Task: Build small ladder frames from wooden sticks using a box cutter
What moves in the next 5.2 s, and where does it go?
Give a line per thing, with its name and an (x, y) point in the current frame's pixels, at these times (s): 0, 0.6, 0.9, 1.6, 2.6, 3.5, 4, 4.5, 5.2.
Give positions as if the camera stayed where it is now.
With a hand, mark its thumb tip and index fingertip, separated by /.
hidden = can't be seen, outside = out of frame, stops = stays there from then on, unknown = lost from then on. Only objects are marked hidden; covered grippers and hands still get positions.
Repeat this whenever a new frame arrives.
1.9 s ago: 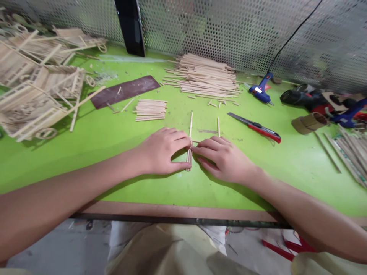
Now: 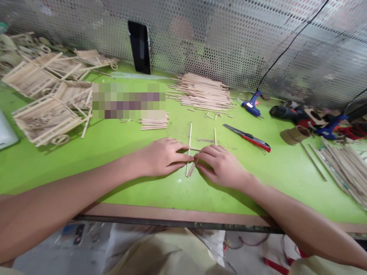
short wooden sticks: (192, 167) (192, 170) (192, 166) (145, 112) (150, 115) hidden hidden hidden hidden
left hand: (186, 163)/(192, 160) (185, 159)/(188, 156) (192, 170)/(185, 168) (144, 111)/(143, 114) (152, 117)/(151, 117) (171, 136)/(171, 137) (171, 138)/(171, 140) stops
right hand: (197, 164)/(193, 161) (195, 169)/(196, 170) (197, 164)/(196, 167) (203, 155)/(196, 151) (199, 159)/(195, 155) (205, 146)/(201, 142) (199, 104)/(197, 104) (193, 103)/(195, 104) (183, 101)/(184, 103)

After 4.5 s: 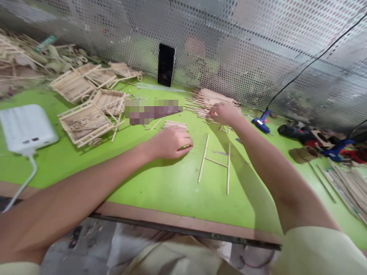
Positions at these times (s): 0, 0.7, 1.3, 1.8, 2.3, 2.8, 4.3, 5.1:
long wooden stick: hidden hidden hidden (221, 108) (209, 147) (209, 133) (173, 90) (177, 88)
left hand: (191, 148)/(189, 149) (190, 148)/(188, 150) (189, 148)/(188, 150) (194, 142)/(193, 139) (212, 157)/(209, 156) (204, 148)/(191, 157) (175, 122)/(172, 116) (176, 122)/(170, 115)
right hand: (209, 115)/(209, 116) (200, 113)/(199, 114) (201, 107)/(200, 108) (221, 91)/(223, 96) (222, 126)/(219, 127) (218, 127)/(212, 122) (170, 109)/(172, 113) (173, 107)/(174, 109)

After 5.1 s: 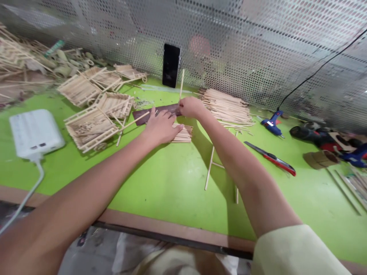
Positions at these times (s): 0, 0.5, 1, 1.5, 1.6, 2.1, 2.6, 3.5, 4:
long wooden stick: (182, 89) (202, 91) (222, 122) (274, 148) (279, 155) (232, 206) (211, 202) stops
left hand: (181, 124)/(175, 116) (181, 125)/(175, 115) (206, 149)/(197, 142) (194, 136)/(194, 139) (193, 134)/(206, 131) (208, 167)/(213, 164) (209, 176)/(215, 162) (213, 183)/(215, 164) (213, 184)/(215, 164)
right hand: (178, 109)/(179, 111) (190, 110)/(194, 119) (201, 145)/(213, 152) (246, 160)/(253, 174) (244, 164)/(241, 174) (234, 176)/(227, 176) (225, 183)/(219, 180) (224, 190)/(211, 183) (223, 190)/(211, 183)

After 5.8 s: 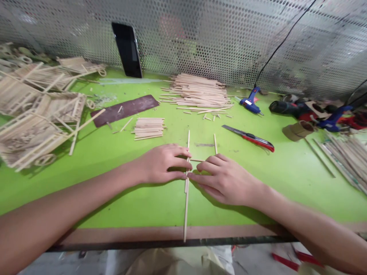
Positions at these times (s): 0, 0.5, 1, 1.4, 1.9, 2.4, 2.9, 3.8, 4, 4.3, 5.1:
red and black box cutter: (252, 137) (250, 136) (250, 136) (229, 158) (211, 190) (213, 193) (212, 195) stops
right hand: (197, 183)/(187, 177) (238, 129)/(240, 132) (239, 134)/(243, 134) (226, 157)/(222, 159) (206, 191)/(202, 193) (207, 194)/(206, 195) (210, 195)/(203, 196) (210, 195)/(206, 196) stops

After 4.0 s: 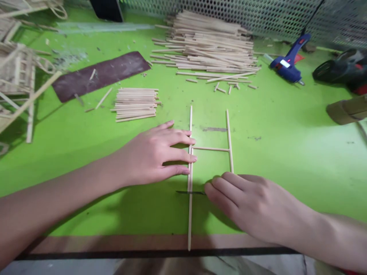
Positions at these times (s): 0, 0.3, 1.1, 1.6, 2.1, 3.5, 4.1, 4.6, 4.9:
H-shaped wooden stick frame: (211, 149) (211, 149) (211, 149) (211, 149) (211, 149) (209, 141) (207, 135) (204, 136) (204, 136)
red and black box cutter: (221, 195) (221, 195) (221, 195) (220, 193) (220, 193) (222, 194) (227, 207) (218, 206) (213, 206)
left hand: (188, 167)/(194, 162) (189, 168)/(195, 162) (187, 169)/(194, 163) (185, 168)/(194, 164) (186, 168)/(194, 164) (191, 166)/(200, 144) (192, 196)/(176, 192) (185, 190)/(172, 199) (179, 189)/(165, 197)
right hand: (220, 195)/(214, 198) (219, 197)/(212, 199) (218, 198)/(211, 199) (217, 201)/(209, 198) (216, 200)/(210, 199) (217, 196)/(213, 198) (225, 194)/(215, 197) (215, 197)/(208, 193) (208, 192)/(204, 193)

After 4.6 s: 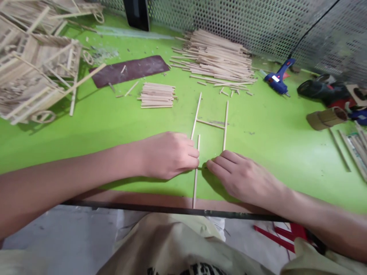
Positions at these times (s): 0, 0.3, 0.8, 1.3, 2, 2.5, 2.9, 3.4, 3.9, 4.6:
long wooden stick: (197, 171) (193, 171) (200, 168) (202, 161) (197, 159) (197, 159) (199, 159) (198, 159) (195, 159) (214, 137)
red and black box cutter: (220, 170) (216, 169) (224, 166) (225, 160) (220, 158) (223, 159) (223, 159) (224, 158) (216, 156) (242, 146)
left hand: (193, 163)/(181, 171) (188, 163)/(176, 169) (188, 144)/(194, 134) (194, 134)/(198, 129) (205, 174)/(205, 138) (204, 175)/(205, 138) (205, 166)/(207, 137) (199, 151)/(191, 155) (189, 149)/(182, 157) (206, 140)/(196, 147)
right hand: (216, 170)/(209, 171) (211, 167)/(207, 171) (220, 165)/(215, 169) (220, 160)/(218, 164) (212, 158)/(213, 161) (215, 158)/(214, 161) (216, 159)/(215, 162) (218, 158)/(215, 162) (210, 157)/(207, 161) (230, 139)/(222, 139)

